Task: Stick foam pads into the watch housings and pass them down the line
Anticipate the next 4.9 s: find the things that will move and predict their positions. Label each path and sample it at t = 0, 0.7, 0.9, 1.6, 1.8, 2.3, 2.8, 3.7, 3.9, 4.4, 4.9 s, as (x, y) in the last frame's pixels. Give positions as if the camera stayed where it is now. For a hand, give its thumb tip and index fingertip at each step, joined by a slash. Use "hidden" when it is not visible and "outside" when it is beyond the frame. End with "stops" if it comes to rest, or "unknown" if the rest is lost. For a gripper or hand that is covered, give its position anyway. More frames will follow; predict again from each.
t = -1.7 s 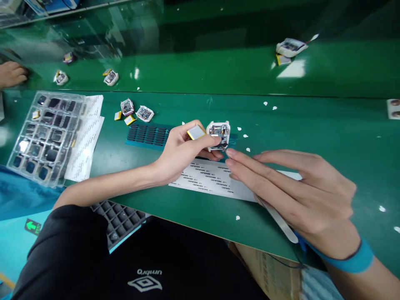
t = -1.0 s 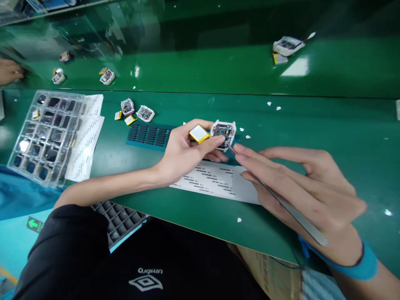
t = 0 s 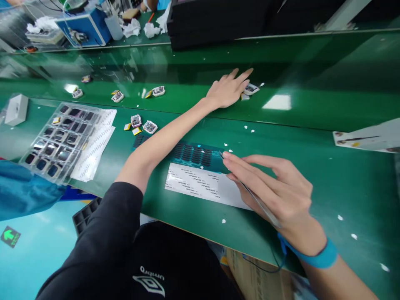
metal tweezers: (251, 192) (311, 175) (266, 181) (271, 188) (273, 182) (259, 182) (249, 181) (258, 179) (260, 176) (259, 175) (238, 184)
white watch housing with battery: (251, 89) (244, 141) (237, 156) (223, 158) (223, 162) (220, 160) (220, 160) (220, 160) (221, 160) (220, 159) (221, 163)
left hand: (246, 86)/(240, 88) (257, 142)/(256, 138) (249, 160)/(256, 155) (235, 157)/(242, 161) (235, 161)/(236, 169) (226, 157)/(229, 159) (223, 157)/(225, 156) (225, 158)/(229, 161) (226, 159)/(230, 162) (224, 158)/(227, 156) (225, 167)/(224, 161)
right hand: (233, 169)/(223, 158) (271, 155)/(274, 132) (245, 160)/(242, 159) (239, 164)/(237, 162) (242, 160)/(239, 161) (244, 159)/(234, 152) (246, 164)/(229, 157) (236, 162)/(228, 162) (236, 163)/(228, 161) (247, 159)/(238, 151) (249, 173)/(224, 159)

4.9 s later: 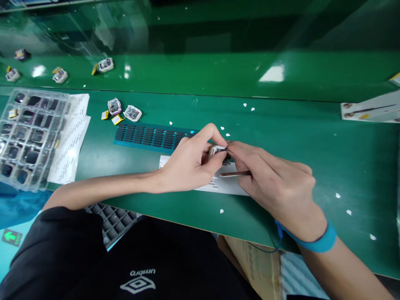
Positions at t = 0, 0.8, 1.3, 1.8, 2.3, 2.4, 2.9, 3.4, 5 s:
metal tweezers: (238, 174) (313, 147) (248, 153) (258, 142) (282, 140) (283, 140) (281, 140) (253, 137) hidden
white watch housing with battery: (218, 154) (216, 164) (215, 158) (214, 149) (224, 165) (224, 166) (221, 166) (194, 123) (180, 114)
left hand: (222, 156)/(221, 150) (222, 167)/(219, 166) (220, 157)/(216, 157) (219, 148)/(217, 150) (226, 182)/(239, 165) (226, 183)/(241, 165) (222, 176)/(235, 168) (202, 124)/(203, 131) (200, 113)/(200, 121)
right hand: (249, 160)/(221, 148) (281, 126)/(251, 161) (227, 156)/(229, 175) (238, 144)/(235, 162) (259, 136)/(241, 154) (259, 136)/(241, 153) (251, 140)/(238, 154) (232, 136)/(218, 138) unknown

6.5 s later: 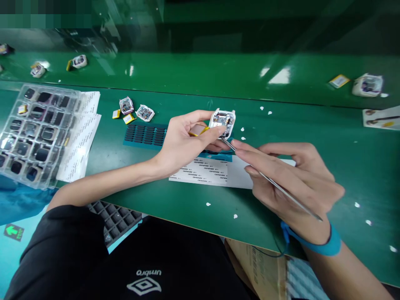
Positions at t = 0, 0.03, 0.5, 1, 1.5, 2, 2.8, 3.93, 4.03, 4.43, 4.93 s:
metal tweezers: (269, 179) (270, 179) (272, 198) (345, 205) (323, 219) (399, 231) (268, 179) (271, 196) (269, 193) (261, 182) (238, 181)
white watch housing with battery: (222, 123) (222, 123) (160, 69) (123, 66) stops
white watch housing with battery: (367, 86) (367, 86) (367, 86) (367, 86) (315, 86) (345, 89) (236, 158) (226, 164) (226, 164) (228, 160) (227, 159)
left hand: (228, 129)/(229, 123) (229, 128)/(228, 121) (162, 69)/(159, 59) (376, 77)/(368, 71) (309, 91)/(319, 89) (328, 96)/(327, 102) (235, 155)/(254, 154) (231, 166)/(239, 173) (232, 166)/(239, 172) (228, 163)/(243, 145) (230, 162)/(226, 155)
right hand: (246, 159)/(239, 145) (246, 159)/(241, 145) (246, 170)/(241, 163) (304, 168)/(362, 162) (284, 179)/(338, 189) (315, 181)/(363, 163) (249, 159)/(239, 159) (250, 163)/(241, 157) unknown

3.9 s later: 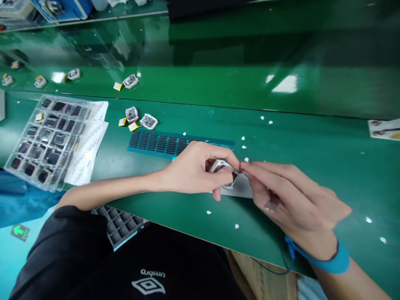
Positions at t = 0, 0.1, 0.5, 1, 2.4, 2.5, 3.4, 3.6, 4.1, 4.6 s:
metal tweezers: (270, 206) (268, 203) (259, 192) (237, 190) (276, 157) (275, 158) (316, 163) (317, 164) (316, 163) (332, 174)
white watch housing with battery: (223, 172) (223, 173) (225, 168) (225, 168) hidden hidden (238, 170) (240, 171) (240, 168) (231, 161)
left hand: (230, 174)/(237, 182) (231, 174)/(237, 181) (227, 171)/(241, 154) (229, 170)/(224, 164) (205, 175)/(210, 180) (206, 175)/(211, 180) (243, 187)/(260, 165) (245, 189)/(258, 162) (246, 187)/(256, 157) (225, 162)/(241, 150)

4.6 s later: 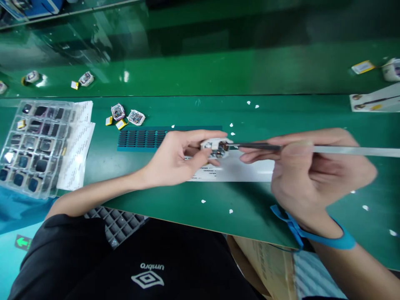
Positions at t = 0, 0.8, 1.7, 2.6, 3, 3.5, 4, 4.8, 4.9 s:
metal tweezers: (309, 149) (242, 137) (239, 172) (218, 183) (229, 180) (232, 173) (236, 181) (266, 169) (263, 177)
white watch housing with battery: (216, 148) (194, 149) (170, 125) (169, 139) (171, 141) (176, 139) (116, 68) stops
white watch housing with battery: (136, 118) (136, 118) (136, 118) (136, 118) (136, 118) (136, 118) (136, 118) (223, 150) (222, 150)
left hand: (213, 151)/(228, 137) (197, 149)/(204, 150) (179, 122)/(178, 129) (190, 137)/(174, 145) (191, 141)/(180, 146) (192, 139)/(188, 128) (139, 115)/(141, 98) (231, 150)/(234, 149) (228, 144)/(230, 146)
right hand: (278, 136)/(262, 142) (225, 137)/(214, 135) (228, 168)/(219, 158) (218, 175)/(199, 165) (219, 169)/(196, 158) (220, 165)/(205, 154) (226, 166)/(206, 158) (233, 151)/(227, 150) (228, 153)/(229, 156)

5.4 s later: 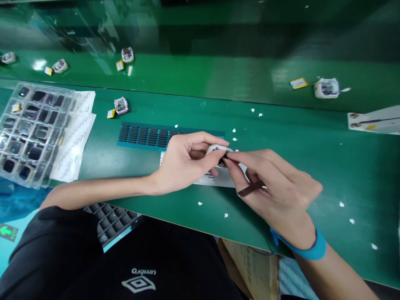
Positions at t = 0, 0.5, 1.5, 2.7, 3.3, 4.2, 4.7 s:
metal tweezers: (251, 188) (266, 181) (247, 180) (243, 188) (283, 191) (274, 159) (255, 153)
white watch housing with battery: (219, 155) (219, 161) (215, 157) (216, 165) (225, 168) (211, 179) (202, 176)
left hand: (230, 152)/(229, 149) (227, 159)/(225, 160) (216, 158)/(215, 152) (214, 163)/(217, 163) (225, 164)/(220, 166) (215, 180)/(216, 185) (198, 172)/(198, 173)
right hand: (229, 160)/(221, 158) (234, 156)/(230, 156) (237, 160)/(224, 152) (232, 166)/(218, 160) (240, 159)/(230, 160) (269, 134)/(249, 169) (241, 144)/(236, 170)

